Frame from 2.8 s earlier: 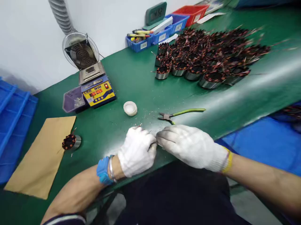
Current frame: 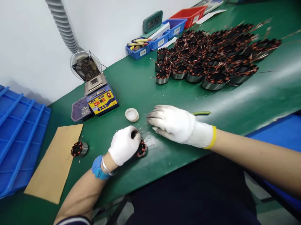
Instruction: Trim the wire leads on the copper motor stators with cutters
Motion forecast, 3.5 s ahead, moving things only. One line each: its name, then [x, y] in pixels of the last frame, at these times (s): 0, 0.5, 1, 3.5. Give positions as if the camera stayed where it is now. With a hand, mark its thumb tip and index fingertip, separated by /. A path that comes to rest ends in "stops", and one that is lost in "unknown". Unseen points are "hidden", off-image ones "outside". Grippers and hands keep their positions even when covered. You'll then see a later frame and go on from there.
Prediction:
copper-wound motor stator: [141, 149] [145, 154] [145, 149] [148, 147]
left hand: [137, 134]/[137, 135] [143, 138]/[145, 145] [147, 144]/[145, 140] [151, 143]/[155, 146]
right hand: [155, 127]/[147, 122] [147, 136]/[150, 139] [192, 139]/[186, 107] unknown

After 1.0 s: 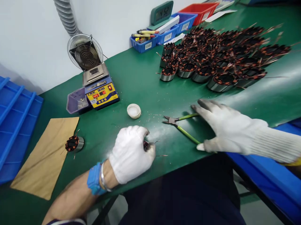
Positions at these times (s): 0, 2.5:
left hand: [149, 142]/[147, 138] [153, 141]/[157, 145]

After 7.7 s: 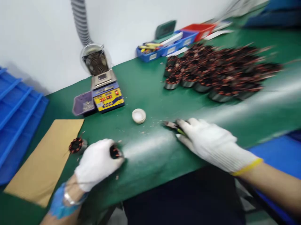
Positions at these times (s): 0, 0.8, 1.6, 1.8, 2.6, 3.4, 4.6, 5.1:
green-handled wire cutters: [176, 127] hidden [188, 125] stops
copper-wound motor stator: [115, 152] [91, 141] stops
copper-wound motor stator: [223, 93] [190, 119] [146, 159] [147, 154] [152, 152] [152, 151] [151, 152] [153, 154]
left hand: [118, 154]/[114, 154] [130, 142]/[129, 134] [150, 155]/[153, 146] [150, 153]/[150, 145] [153, 150]/[154, 155] [152, 149]/[152, 155] [154, 149]/[154, 155] [155, 150]/[155, 156]
right hand: [181, 133]/[180, 124] [192, 126]/[183, 117] [166, 160]/[160, 151] [158, 152]/[158, 146] [159, 151]/[159, 148] [156, 145]/[162, 152] [168, 149]/[159, 145] [161, 149]/[161, 149]

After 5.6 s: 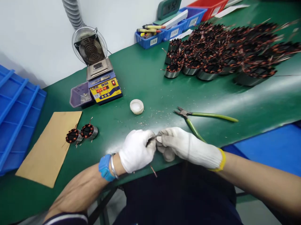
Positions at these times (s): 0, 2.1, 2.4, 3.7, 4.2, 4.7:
green-handled wire cutters: [187, 116] [187, 116] [187, 116] [159, 139] [159, 140] [181, 118]
copper-wound motor stator: [150, 144] [147, 139] [148, 140] [142, 147] [142, 148] [143, 149]
left hand: [152, 141]/[152, 146] [148, 144]/[147, 141] [148, 139]/[150, 140] [143, 131]/[144, 134] [143, 132]/[144, 135] [142, 152]/[150, 147]
right hand: [156, 138]/[160, 148] [175, 136]/[178, 137] [189, 139]/[195, 105] [165, 161]/[149, 140] [166, 159]/[150, 137] [183, 131]/[180, 116]

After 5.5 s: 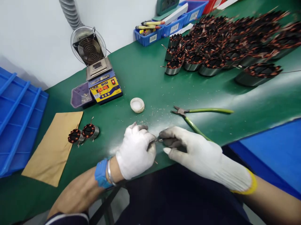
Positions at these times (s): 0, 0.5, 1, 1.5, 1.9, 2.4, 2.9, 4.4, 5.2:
copper-wound motor stator: [151, 146] [151, 145] [152, 147] [153, 147] [153, 148] [154, 148] [159, 150] [150, 141] [151, 143]
left hand: [150, 142]/[156, 145] [152, 140]/[155, 144] [154, 143]/[155, 148] [155, 144]/[156, 148] [155, 144]/[155, 149] [156, 145]/[157, 150] [158, 148]/[159, 153] [151, 139]/[154, 142] [153, 139]/[153, 144]
right hand: [166, 148]/[160, 137] [162, 143]/[160, 145] [158, 141]/[161, 149] [160, 141]/[161, 149] [160, 141]/[161, 149] [162, 143]/[164, 152] [167, 144]/[171, 150] [164, 146]/[161, 147] [159, 140]/[157, 143]

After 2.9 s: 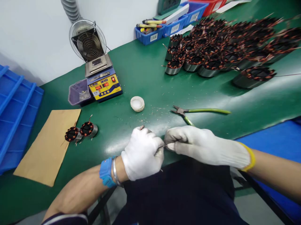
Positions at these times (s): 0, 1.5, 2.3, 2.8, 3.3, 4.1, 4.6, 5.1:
copper-wound motor stator: [159, 149] [150, 140] [151, 142] [152, 143] [152, 144] [150, 140] [150, 137] [150, 137]
left hand: [159, 147]/[159, 151] [152, 137]/[154, 141] [153, 138]/[154, 142] [154, 139]/[154, 143] [154, 140]/[154, 144] [150, 136]/[151, 138] [151, 134]/[151, 136] [150, 132]/[151, 136]
right hand: [167, 143]/[171, 149] [165, 145]/[162, 146] [160, 139]/[158, 142] [159, 139]/[159, 145] [159, 140]/[162, 147] [194, 132]/[198, 107] unknown

